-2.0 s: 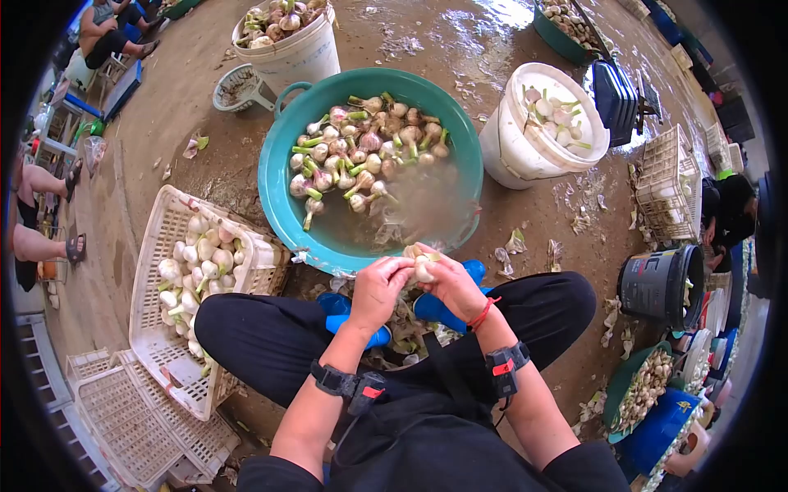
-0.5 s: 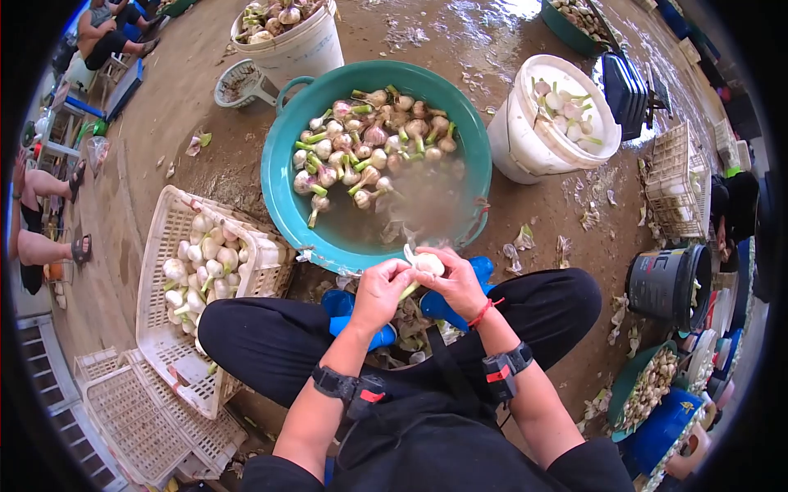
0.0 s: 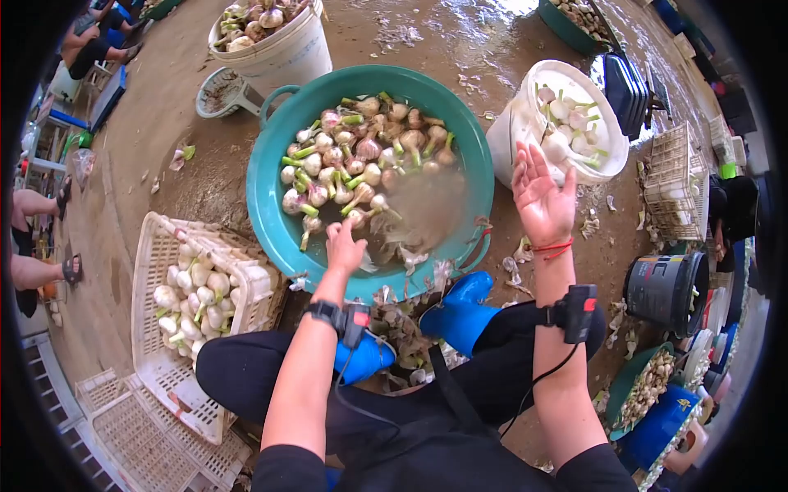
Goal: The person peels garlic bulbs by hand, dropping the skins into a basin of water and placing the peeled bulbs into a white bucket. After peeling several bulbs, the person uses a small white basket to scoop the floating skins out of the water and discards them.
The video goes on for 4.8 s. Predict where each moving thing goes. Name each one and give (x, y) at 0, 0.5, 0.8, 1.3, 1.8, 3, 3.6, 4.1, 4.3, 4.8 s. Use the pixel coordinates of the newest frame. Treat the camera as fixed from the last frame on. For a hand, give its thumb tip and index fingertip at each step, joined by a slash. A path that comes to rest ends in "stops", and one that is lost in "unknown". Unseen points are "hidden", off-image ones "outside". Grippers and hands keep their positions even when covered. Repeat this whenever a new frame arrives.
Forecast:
garlic bulb with green stem: (356, 218) (410, 252) (420, 272) (434, 299) (423, 315) (423, 321) (424, 294) hidden hidden hidden
garlic bulb with short stem: (311, 224) (311, 224) (311, 224) (311, 224) (311, 224) (311, 224) (311, 224) (346, 225) (404, 251) (431, 299)
left hand: (365, 246)/(357, 222) (386, 235)/(404, 260) (403, 278)/(403, 275) (381, 289)/(384, 276) (405, 311)/(406, 302) (398, 316)/(407, 310) (381, 287)/(378, 275) (352, 240)/(349, 237) (394, 267)/(400, 258) (388, 285)/(386, 286)
right hand: (555, 166)/(534, 152) (405, 265)/(407, 240) (415, 283)/(423, 259) (450, 299)/(428, 283) (436, 315)/(417, 296) (413, 332)/(407, 303) (434, 288)/(421, 266) (439, 220)/(429, 216) (413, 254)/(402, 244) (444, 303)/(432, 276)

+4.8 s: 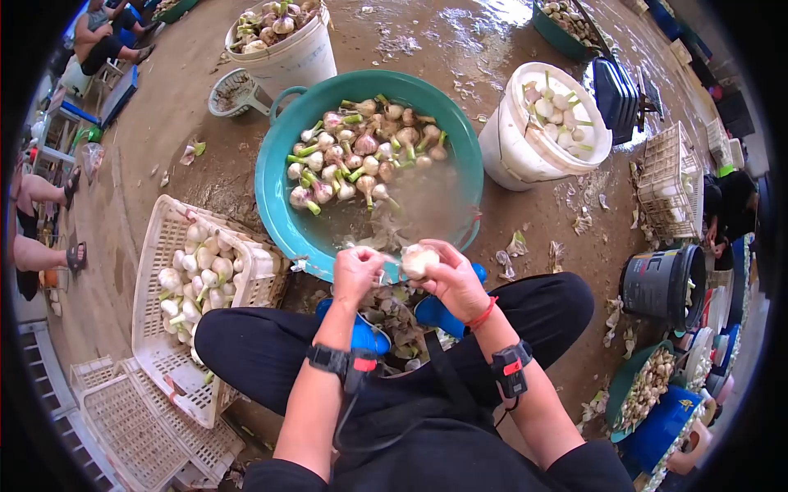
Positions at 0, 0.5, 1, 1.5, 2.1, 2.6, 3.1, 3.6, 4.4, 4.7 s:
garlic bulb with short stem: (419, 261) (415, 263) (409, 285) (411, 285) (411, 250) hidden hidden hidden hidden hidden
large garlic bulb with green stem: (300, 197) (300, 197) (300, 197) (300, 197) (300, 197) (310, 194) (399, 245) (419, 272) (404, 278) (408, 297)
left hand: (381, 258)/(380, 260) (400, 269)/(400, 262) (395, 276)/(400, 279) (395, 273)/(400, 275) (381, 244)/(380, 251) (320, 204)/(324, 211) (381, 252)/(381, 249) (347, 264)/(342, 263) (387, 281)/(388, 271) (391, 287)/(395, 288)
right hand: (430, 264)/(420, 242) (429, 258)/(414, 251) (417, 283)/(403, 271) (416, 295)/(401, 276) (407, 254)/(411, 232) (424, 177)/(414, 180) (396, 256)/(409, 232) (436, 273)/(421, 250) (418, 268)/(408, 265) (421, 295)/(400, 274)

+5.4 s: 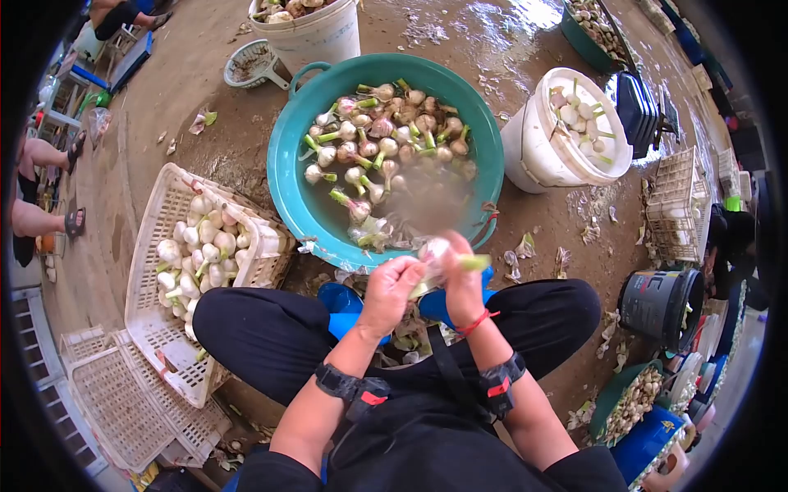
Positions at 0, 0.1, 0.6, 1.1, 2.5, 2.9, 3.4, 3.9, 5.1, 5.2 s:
large garlic bulb with green stem: (446, 257) (475, 239) (185, 240) (185, 240) hidden hidden hidden hidden hidden hidden
pinkish garlic bulb with green stem: (358, 210) (358, 210) (366, 203) (432, 231) (435, 286) (436, 289) (435, 274) (209, 241) hidden hidden
small garlic bulb with green stem: hidden hidden (312, 189) (312, 189) (312, 189) (312, 189) (312, 189) (312, 189) (427, 255) (439, 267)
left hand: (421, 267)/(426, 274) (393, 271)/(402, 278) (372, 213)/(360, 199) (407, 239)/(405, 232) (411, 274)/(412, 268) (413, 276)/(410, 269) (423, 272)/(428, 272) (340, 214)/(338, 200) (425, 275)/(428, 271) (433, 290)/(443, 288)
right hand: (450, 251)/(449, 232) (496, 226)/(473, 215) (366, 223)/(371, 202) (421, 245)/(435, 223) (439, 273)/(431, 261) (426, 290)/(426, 254) (427, 269)/(434, 239) (259, 230)/(265, 204) (469, 274)/(438, 263) (462, 280)/(443, 261)

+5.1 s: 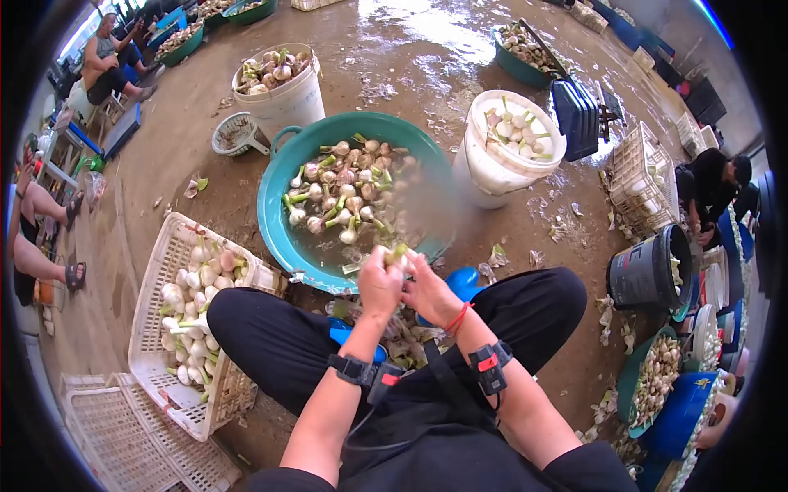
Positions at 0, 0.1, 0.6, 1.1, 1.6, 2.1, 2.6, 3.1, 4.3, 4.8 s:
small garlic bulb with green stem: (396, 260) (408, 269) (424, 251) (492, 141) hidden hidden hidden hidden hidden hidden
garlic bulb with green stem: (348, 235) (348, 235) (348, 235) (348, 235) (402, 246) (413, 253) (418, 260) (428, 253) (399, 256) (405, 261)
left hand: (392, 262)/(394, 259) (401, 274)/(408, 270) (405, 253)/(410, 250) (372, 261)/(368, 252) (392, 229)/(394, 228) (403, 235)/(406, 238) (416, 246)/(417, 243) (408, 257)/(409, 254) (383, 244)/(387, 235) (392, 247)/(395, 243)
right hand: (424, 248)/(400, 251) (420, 255)/(405, 251) (432, 235)/(428, 239) (502, 149)/(479, 140) (395, 242)/(401, 219) (417, 242)/(415, 233) (429, 239)/(414, 243) (440, 226)/(422, 219) (402, 248)/(401, 233) (404, 250)/(402, 241)

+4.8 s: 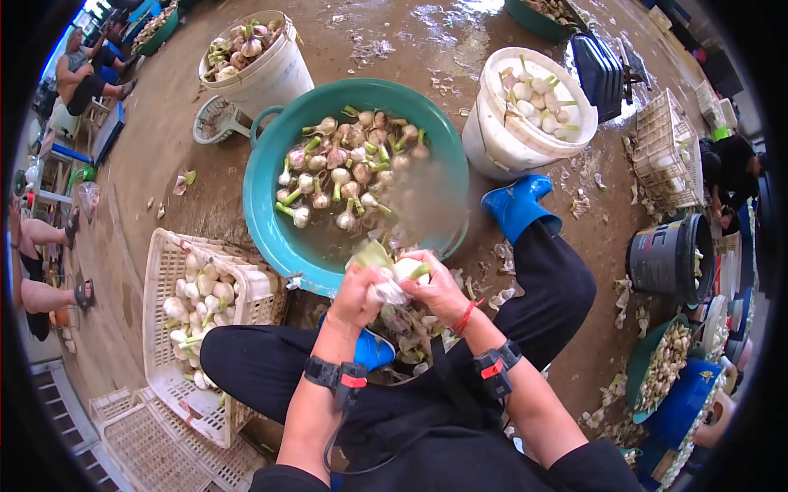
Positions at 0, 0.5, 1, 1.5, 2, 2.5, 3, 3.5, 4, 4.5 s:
garlic bulb with green stem: (409, 272) (436, 252) (229, 251) hidden hidden hidden hidden hidden hidden hidden
garlic bulb with green stem: (346, 220) (346, 220) (345, 219) (381, 228) (413, 263) (429, 267) (396, 229) (512, 73) hidden hidden
garlic bulb with long green stem: (300, 215) (300, 215) (300, 215) (300, 215) (300, 215) (300, 215) (300, 215) (312, 222) (383, 248) (400, 265)
left hand: (391, 270)/(394, 265) (411, 304)/(406, 302) (355, 226)/(339, 216) (370, 229)/(374, 225) (393, 254)/(390, 248) (403, 287)/(394, 292) (385, 234)/(388, 230) (307, 217)/(308, 218) (368, 241)/(369, 233) (388, 255)/(389, 247)
right hand: (405, 278)/(403, 258) (451, 230)/(423, 226) (298, 252)/(296, 231) (380, 249)/(380, 221) (414, 249)/(393, 254) (440, 252)/(412, 239) (406, 235)/(400, 223) (462, 154)/(452, 158) (377, 266)/(382, 234) (418, 241)/(389, 257)

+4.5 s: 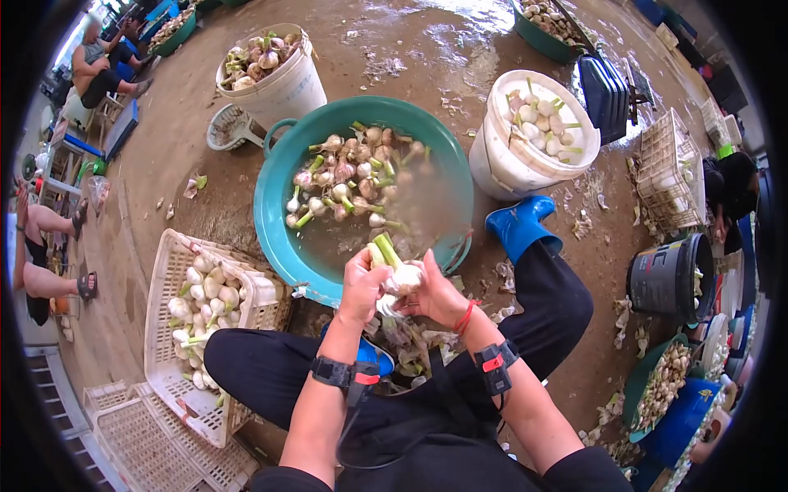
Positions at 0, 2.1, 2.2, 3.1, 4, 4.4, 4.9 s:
garlic bulb with long green stem: (404, 278) (348, 253) (250, 268) hidden hidden hidden hidden
garlic bulb with green stem: (316, 207) (316, 207) (316, 207) (405, 261) (418, 285) (428, 282) (423, 295)
left hand: (393, 268)/(394, 261) (391, 295)/(387, 293) (366, 269)/(358, 261) (383, 253)/(390, 250) (397, 277)/(402, 281) (413, 283)/(407, 278) (409, 296)/(397, 296)
right hand: (423, 256)/(394, 271) (367, 241)/(358, 244) (281, 257)/(295, 262) (393, 274)/(394, 249) (419, 286)/(411, 276) (437, 273)/(421, 274) (441, 272)/(414, 287)

